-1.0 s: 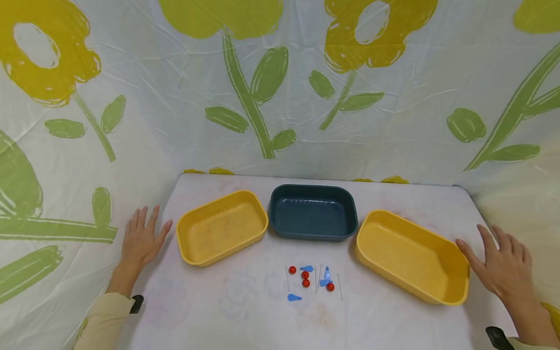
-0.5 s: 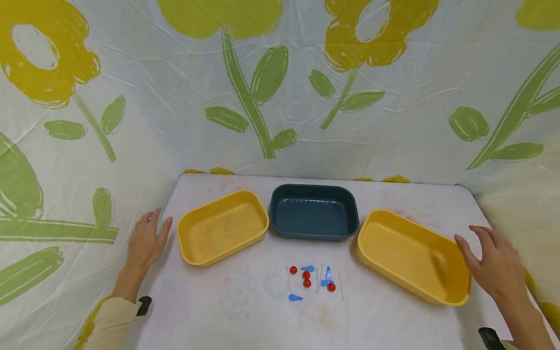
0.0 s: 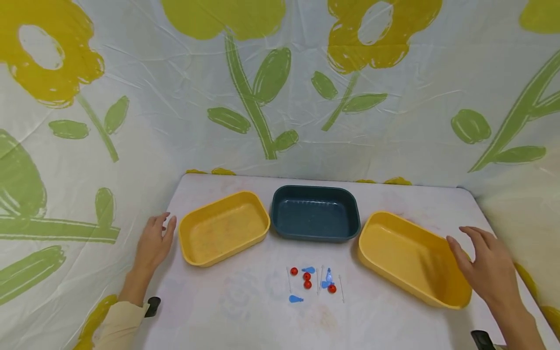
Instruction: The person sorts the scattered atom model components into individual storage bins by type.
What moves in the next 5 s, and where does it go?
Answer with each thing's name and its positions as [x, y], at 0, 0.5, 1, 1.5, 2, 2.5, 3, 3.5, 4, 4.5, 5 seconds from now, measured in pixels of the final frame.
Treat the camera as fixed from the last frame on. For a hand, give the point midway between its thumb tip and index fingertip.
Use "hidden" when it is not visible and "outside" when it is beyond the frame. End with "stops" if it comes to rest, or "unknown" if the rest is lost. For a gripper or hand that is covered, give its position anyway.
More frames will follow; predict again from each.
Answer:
left hand: [181, 218] [183, 226] [186, 231] stops
right hand: [465, 236] [453, 236] [435, 236] [414, 238] [389, 243] [364, 252] [350, 264] [347, 275] [346, 280] [347, 277] [343, 273]

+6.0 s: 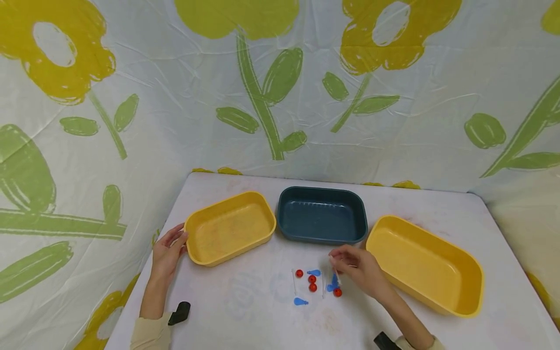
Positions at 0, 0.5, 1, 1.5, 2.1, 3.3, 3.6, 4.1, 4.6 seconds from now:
thin white stick: [333, 268] [324, 262] [311, 250] [299, 238] [281, 225] [248, 222] [242, 226] [239, 234] [240, 238]
right hand: [340, 259] [332, 251] [321, 238] [310, 228] [293, 214] [257, 213] [252, 216] [247, 223] [248, 232]

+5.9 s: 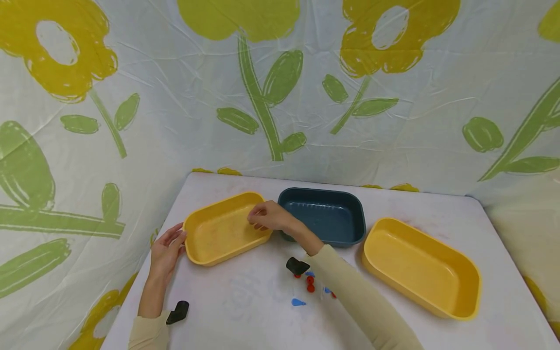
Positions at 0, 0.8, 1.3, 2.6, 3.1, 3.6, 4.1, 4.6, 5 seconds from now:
right hand: [258, 220] [275, 222] [288, 227] [326, 248] [334, 257] [334, 269] [333, 273] stops

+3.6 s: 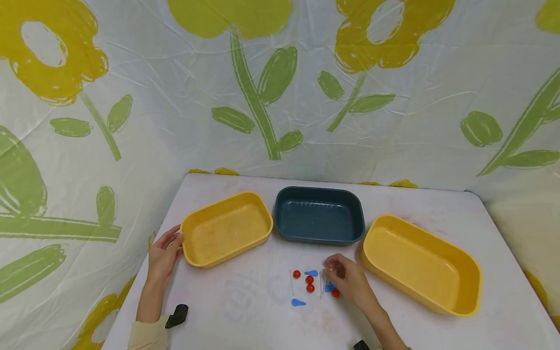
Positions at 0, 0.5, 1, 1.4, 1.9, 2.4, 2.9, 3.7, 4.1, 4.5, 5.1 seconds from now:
thin white stick: [324, 281] [324, 281] [323, 280] [322, 281] [320, 279] [319, 274] [314, 267] [298, 246] [286, 235] [276, 226] [263, 219]
right hand: [334, 268] [332, 272] [329, 271] [328, 271] [327, 268] [327, 266] [323, 257] [309, 235] [297, 224] [287, 217] [273, 208]

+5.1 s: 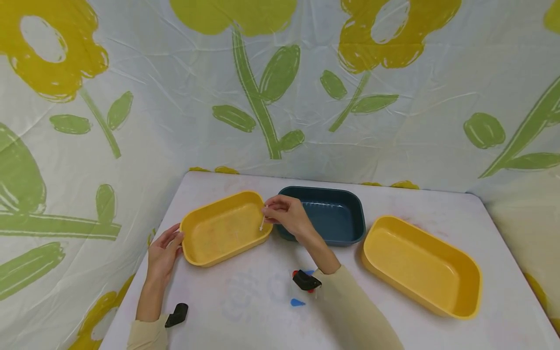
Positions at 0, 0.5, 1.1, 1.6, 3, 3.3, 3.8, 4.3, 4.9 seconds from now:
thin white stick: [263, 219] [252, 218] [241, 223] [238, 231] hidden hidden hidden hidden hidden
right hand: [273, 208] [262, 207] [249, 213] [245, 219] [251, 222] [251, 219] [254, 217] [263, 219] [277, 227]

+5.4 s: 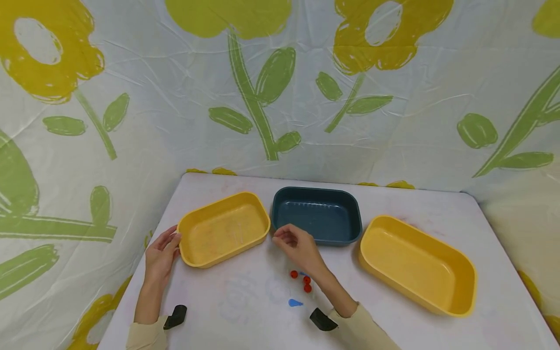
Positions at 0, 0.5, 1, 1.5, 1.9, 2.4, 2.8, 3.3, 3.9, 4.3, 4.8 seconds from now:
thin white stick: hidden [313, 287] [313, 287] [313, 287] [313, 287] [313, 286] [312, 285] [313, 281] [312, 277] [308, 270] [299, 261]
right hand: [284, 239] [298, 250] [315, 257] [321, 268] [323, 270] [321, 274] [321, 274] [323, 271] [320, 267] [317, 261] [310, 250]

